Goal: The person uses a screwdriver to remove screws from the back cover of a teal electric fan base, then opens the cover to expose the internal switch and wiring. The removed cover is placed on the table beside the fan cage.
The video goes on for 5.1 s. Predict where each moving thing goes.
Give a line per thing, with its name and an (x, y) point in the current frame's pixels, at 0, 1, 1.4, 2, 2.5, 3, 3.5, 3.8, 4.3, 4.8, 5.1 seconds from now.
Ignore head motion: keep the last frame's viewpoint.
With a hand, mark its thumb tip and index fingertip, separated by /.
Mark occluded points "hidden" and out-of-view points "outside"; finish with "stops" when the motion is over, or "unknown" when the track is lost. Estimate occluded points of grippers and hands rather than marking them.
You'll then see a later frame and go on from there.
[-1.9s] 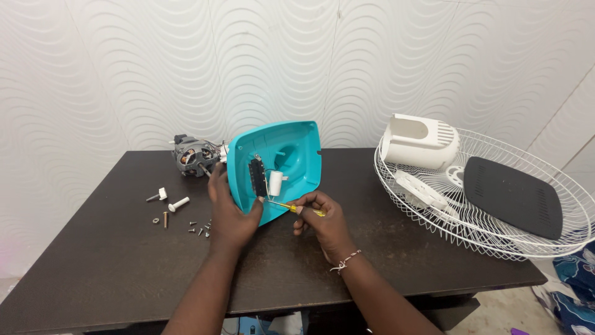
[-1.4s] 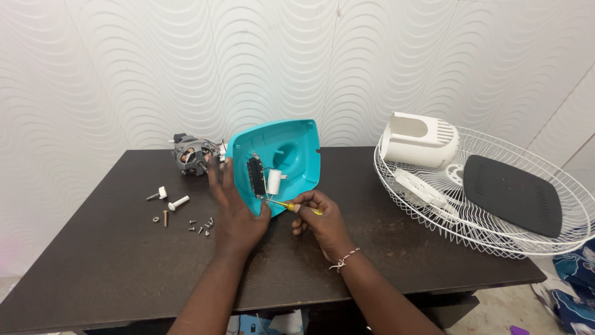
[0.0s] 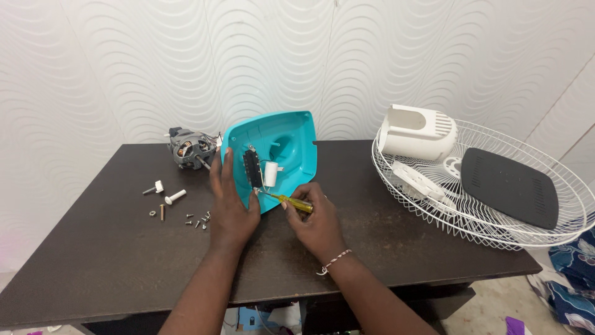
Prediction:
left hand: (254, 194)/(226, 150) (255, 192)/(226, 147) (253, 191)/(225, 146) (255, 192)/(224, 147) (255, 193)/(223, 148) (260, 193)/(256, 178) (263, 194)/(261, 179) (263, 195)/(260, 183) stops
right hand: (284, 204)/(295, 197) (287, 206)/(293, 196) (288, 207)/(292, 192) (284, 209)/(284, 196) (283, 210)/(286, 198) (282, 210)/(280, 198) (280, 208)/(284, 198) (282, 208)/(289, 194) (282, 208)/(287, 199) (280, 210)/(287, 198) (286, 212)/(285, 206)

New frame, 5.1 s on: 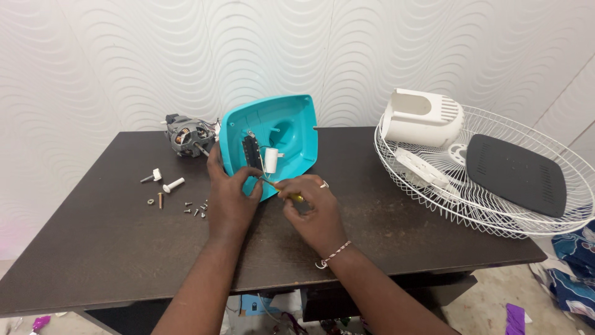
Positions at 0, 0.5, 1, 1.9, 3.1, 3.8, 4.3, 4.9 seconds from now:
yellow-handled screwdriver: (282, 190) (283, 188) (288, 181) (282, 185) (293, 181) (293, 186) stops
right hand: (286, 201)/(284, 194) (284, 196)/(289, 184) (288, 189)/(297, 175) (286, 195)/(290, 175) (295, 183)/(299, 173) (293, 185)/(301, 171) (296, 179)/(303, 165) (268, 184)/(279, 195)

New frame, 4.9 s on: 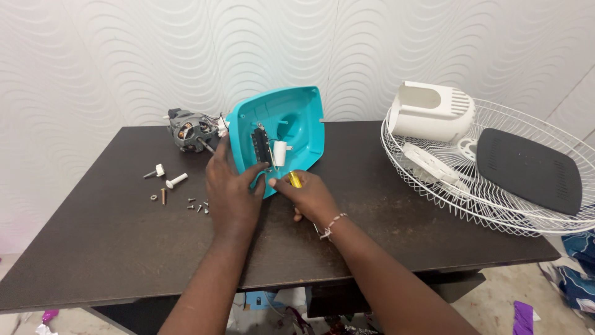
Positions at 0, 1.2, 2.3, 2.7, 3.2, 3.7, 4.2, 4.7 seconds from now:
yellow-handled screwdriver: (298, 186) (303, 179) (312, 198) stops
small silver screw: hidden hidden (213, 197) (185, 219) stops
left hand: (265, 180)/(265, 166) (268, 175)/(271, 162) (215, 205)/(211, 199) (182, 225)/(179, 218) (178, 221)/(174, 209) (214, 180)/(196, 156) (263, 146)/(219, 110) (261, 152)/(223, 124)
right hand: (270, 181)/(282, 192) (281, 176)/(284, 179) (291, 172)/(290, 178) (292, 171)/(291, 177) (293, 169)/(292, 177) (300, 167)/(291, 178) (305, 166)/(290, 178) (308, 164)/(291, 177)

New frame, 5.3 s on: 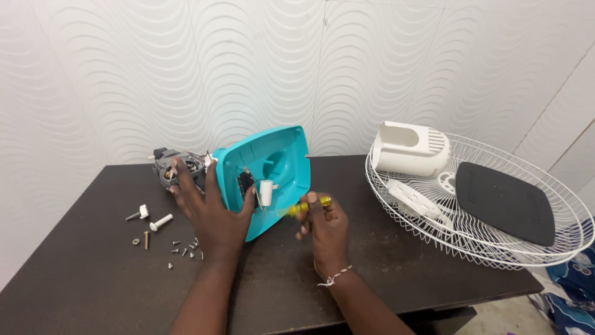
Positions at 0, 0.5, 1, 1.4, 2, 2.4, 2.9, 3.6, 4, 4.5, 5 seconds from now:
yellow-handled screwdriver: (299, 207) (281, 181) (280, 178) (282, 179) (280, 179) (279, 176) (277, 181) (273, 173) (275, 166) stops
right hand: (312, 195)/(301, 200) (292, 183)/(288, 177) (289, 178)/(283, 174) (289, 176)/(284, 173) (287, 176)/(283, 173) (286, 175)/(283, 170) (282, 183)/(283, 178) (275, 173)/(285, 164) (281, 167)/(287, 153) (286, 166)/(291, 148) (288, 166)/(299, 141)

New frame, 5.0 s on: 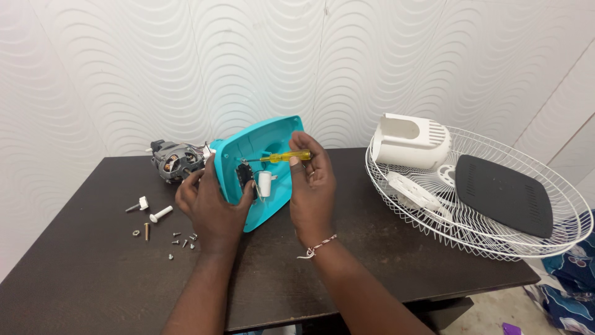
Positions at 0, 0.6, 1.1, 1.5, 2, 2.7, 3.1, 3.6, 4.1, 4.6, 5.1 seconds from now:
yellow-handled screwdriver: (280, 157) (276, 156) (274, 154) (275, 157) (275, 158) (292, 160) (261, 166) (264, 168) (265, 169) (268, 169) (285, 230)
small silver screw: (244, 161) (244, 161) (244, 161) (244, 161) (244, 161) (244, 161) hidden hidden hidden hidden (264, 192)
right hand: (289, 158)/(300, 134) (285, 159)/(293, 137) (285, 157)/(290, 132) (286, 158)/(296, 133) (285, 160)/(288, 143) (308, 156)/(314, 134) (232, 164)/(248, 158) (240, 162)/(252, 164) (246, 162)/(248, 160) (251, 163)/(256, 158) (267, 192)/(264, 194)

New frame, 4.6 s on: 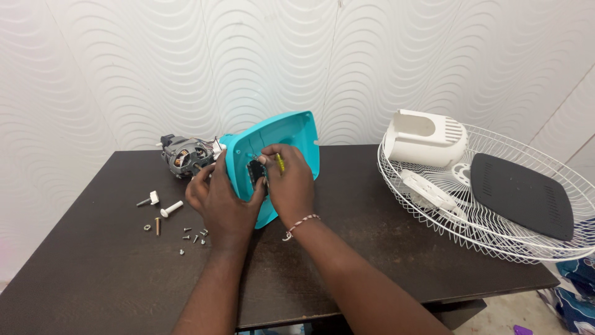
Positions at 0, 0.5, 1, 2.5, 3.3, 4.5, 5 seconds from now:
yellow-handled screwdriver: (281, 165) (296, 227) (299, 227) (300, 227) (300, 226) (325, 212) (319, 210)
small silver screw: hidden (276, 188) (277, 196) (178, 250) stops
left hand: (263, 184)/(224, 153) (255, 181)/(219, 152) (250, 186)/(215, 157) (175, 253)/(173, 244) (165, 223)/(166, 213) (308, 190)/(269, 157) (303, 190)/(271, 159)
right hand: (263, 159)/(268, 154) (280, 189)/(276, 190) (283, 195)/(282, 191) (286, 190)/(272, 197) (290, 188)/(275, 193) (342, 176)/(329, 180) (333, 182)/(317, 175)

